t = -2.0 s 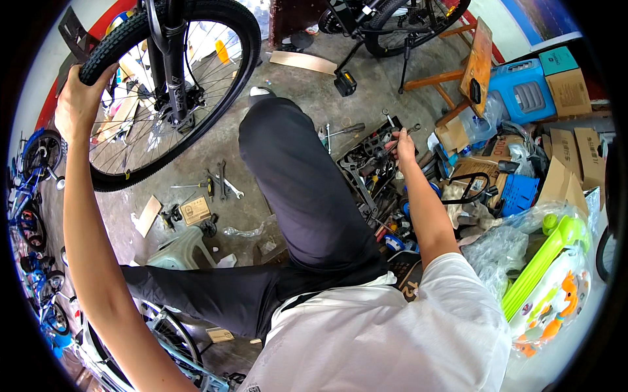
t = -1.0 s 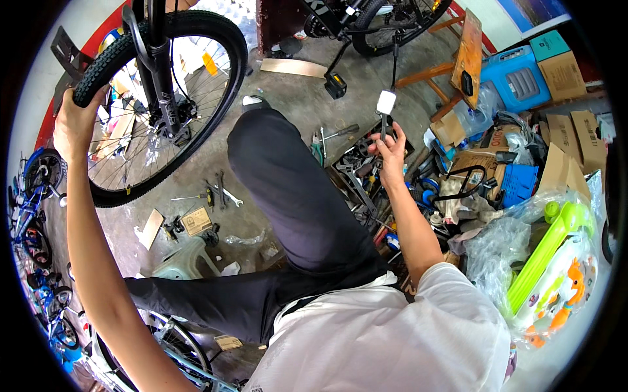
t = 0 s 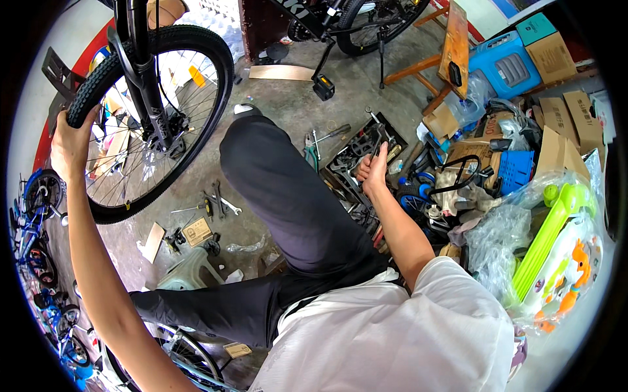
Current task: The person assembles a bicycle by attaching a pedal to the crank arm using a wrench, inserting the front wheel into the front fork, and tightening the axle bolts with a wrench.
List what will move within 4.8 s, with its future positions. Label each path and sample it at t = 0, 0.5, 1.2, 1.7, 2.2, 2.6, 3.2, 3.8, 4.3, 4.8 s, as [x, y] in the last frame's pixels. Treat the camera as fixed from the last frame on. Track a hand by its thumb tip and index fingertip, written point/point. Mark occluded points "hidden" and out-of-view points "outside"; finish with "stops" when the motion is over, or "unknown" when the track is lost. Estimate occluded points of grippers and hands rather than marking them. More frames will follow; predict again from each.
metal wrench: [377, 144] [346, 95] [110, 90] [70, 118] [179, 171] [186, 139] [191, 132] [195, 133] [236, 163] [193, 138]
black mountain bike with knobby front wheel: [157, 120] [153, 117] [137, 127] [138, 113] [140, 136] [133, 149] stops
left hand: [93, 106]/[68, 114] [102, 106]/[77, 115] [91, 106]/[77, 109] [75, 105]/[66, 119] [95, 104]/[78, 120] [86, 105]/[73, 124] [86, 103]/[72, 122] [86, 100]/[71, 119] [85, 108]/[70, 128] [86, 110]/[72, 128]
right hand: [386, 142]/[371, 164] [344, 108]/[340, 125] [116, 107]/[127, 112] [91, 139]/[101, 137] [187, 177]/[192, 171] [194, 136]/[197, 130] [199, 128]/[209, 116] [203, 132]/[210, 122] [228, 155]/[230, 167] [207, 133]/[203, 129]

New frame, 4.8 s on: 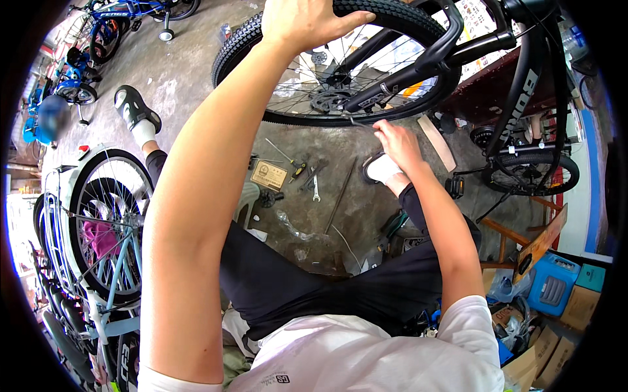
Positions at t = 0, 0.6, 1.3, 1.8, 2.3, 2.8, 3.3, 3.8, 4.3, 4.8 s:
black mountain bike with knobby front wheel: [365, 93] [361, 93] [359, 92] [348, 82] [340, 74] [330, 73] [334, 85] [334, 95] [341, 95] [340, 90]
left hand: [368, 14]/outside [366, 11]/outside [363, 8]/outside [347, 4]/outside [326, 1]/outside [318, 8]/outside [329, 12]/outside [331, 21]/[290, 11] [333, 18]/[292, 6] [328, 16]/[290, 8]
right hand: [378, 135]/[378, 128] [376, 120]/[382, 116] [377, 116]/[394, 115] [370, 124]/[390, 131] [368, 118]/[383, 120] [366, 124]/[375, 123] [359, 126]/[371, 127] [370, 130]/[391, 128] [371, 122]/[389, 125] [371, 128]/[392, 130]

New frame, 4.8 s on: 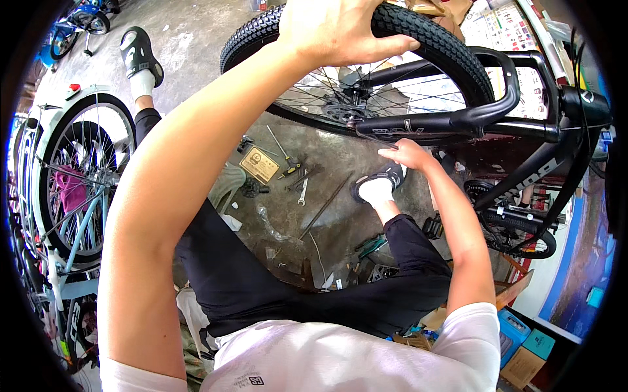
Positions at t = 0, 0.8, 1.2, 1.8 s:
metal wrench: [377, 140] [369, 143] [369, 142] [365, 147]
black mountain bike with knobby front wheel: [385, 122] [373, 83] [369, 87] [374, 74]
left hand: [408, 39]/[368, 9] [380, 19]/outside [375, 18]/outside [365, 22]/outside
right hand: [380, 152]/[399, 159] [377, 151]/[374, 146] [377, 150]/[377, 147] [370, 152]/[367, 143]

